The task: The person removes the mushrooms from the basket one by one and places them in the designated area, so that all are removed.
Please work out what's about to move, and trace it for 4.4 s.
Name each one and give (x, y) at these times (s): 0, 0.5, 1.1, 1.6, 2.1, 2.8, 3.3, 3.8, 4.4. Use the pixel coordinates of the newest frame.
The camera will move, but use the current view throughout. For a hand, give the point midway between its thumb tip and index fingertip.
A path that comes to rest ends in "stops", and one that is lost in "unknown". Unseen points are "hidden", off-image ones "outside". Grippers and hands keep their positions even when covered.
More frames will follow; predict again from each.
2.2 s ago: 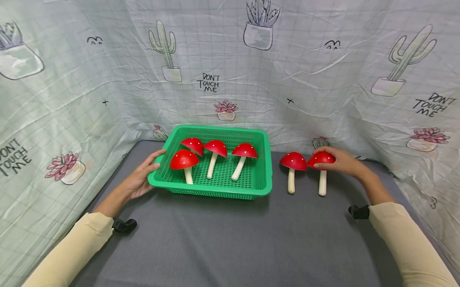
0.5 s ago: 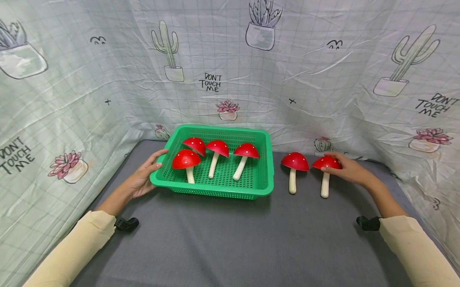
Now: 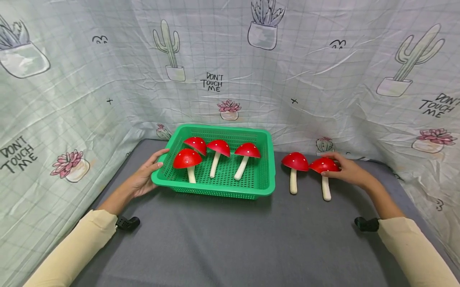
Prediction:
right hand: (321, 164) (321, 166) (318, 165) (320, 163) (319, 161) (321, 160) (320, 160) (322, 159) (321, 155)

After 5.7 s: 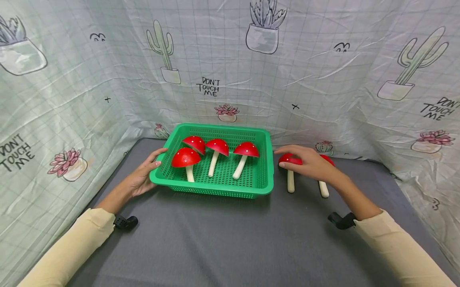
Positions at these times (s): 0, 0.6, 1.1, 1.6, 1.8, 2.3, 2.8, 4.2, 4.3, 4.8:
right hand: (277, 160) (256, 173) (232, 171) (215, 167) (210, 166) (197, 161) (187, 158) (176, 159) (175, 158) (183, 151)

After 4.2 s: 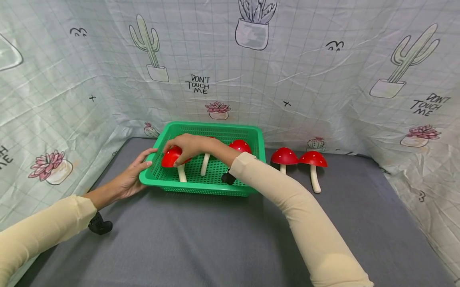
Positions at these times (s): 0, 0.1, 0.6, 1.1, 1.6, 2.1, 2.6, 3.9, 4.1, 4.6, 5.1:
red-capped toy mushroom with white stem: (177, 162) (176, 161) (182, 156) (197, 156) (204, 156) (214, 154) (224, 148) (268, 145) (280, 146) (305, 148) (323, 150)
right hand: (167, 159) (167, 158) (174, 152) (189, 150) (198, 150) (207, 147) (218, 141) (264, 138) (276, 138) (301, 140) (319, 142)

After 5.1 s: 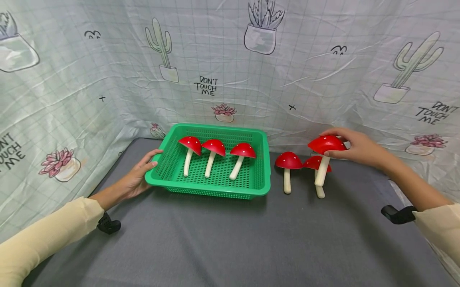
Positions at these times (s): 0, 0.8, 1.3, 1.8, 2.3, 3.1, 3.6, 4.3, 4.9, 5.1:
red-capped toy mushroom with white stem: (326, 152) (344, 154) (351, 156) (352, 166) (352, 172) (345, 176) stops
right hand: (323, 144) (340, 145) (348, 148) (349, 159) (348, 165) (341, 169) (340, 168) (338, 166) (344, 158) (342, 154)

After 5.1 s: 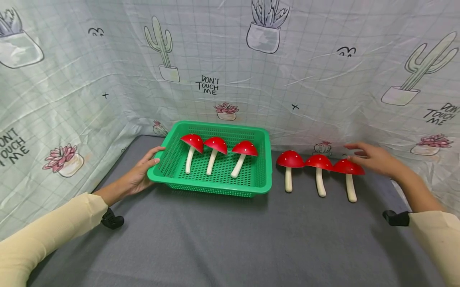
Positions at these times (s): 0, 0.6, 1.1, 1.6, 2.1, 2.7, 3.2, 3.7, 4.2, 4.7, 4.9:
right hand: (345, 153) (329, 152) (319, 154) (303, 154) (285, 148) (267, 143) (251, 135) (245, 133) (242, 135) (240, 141) (238, 146)

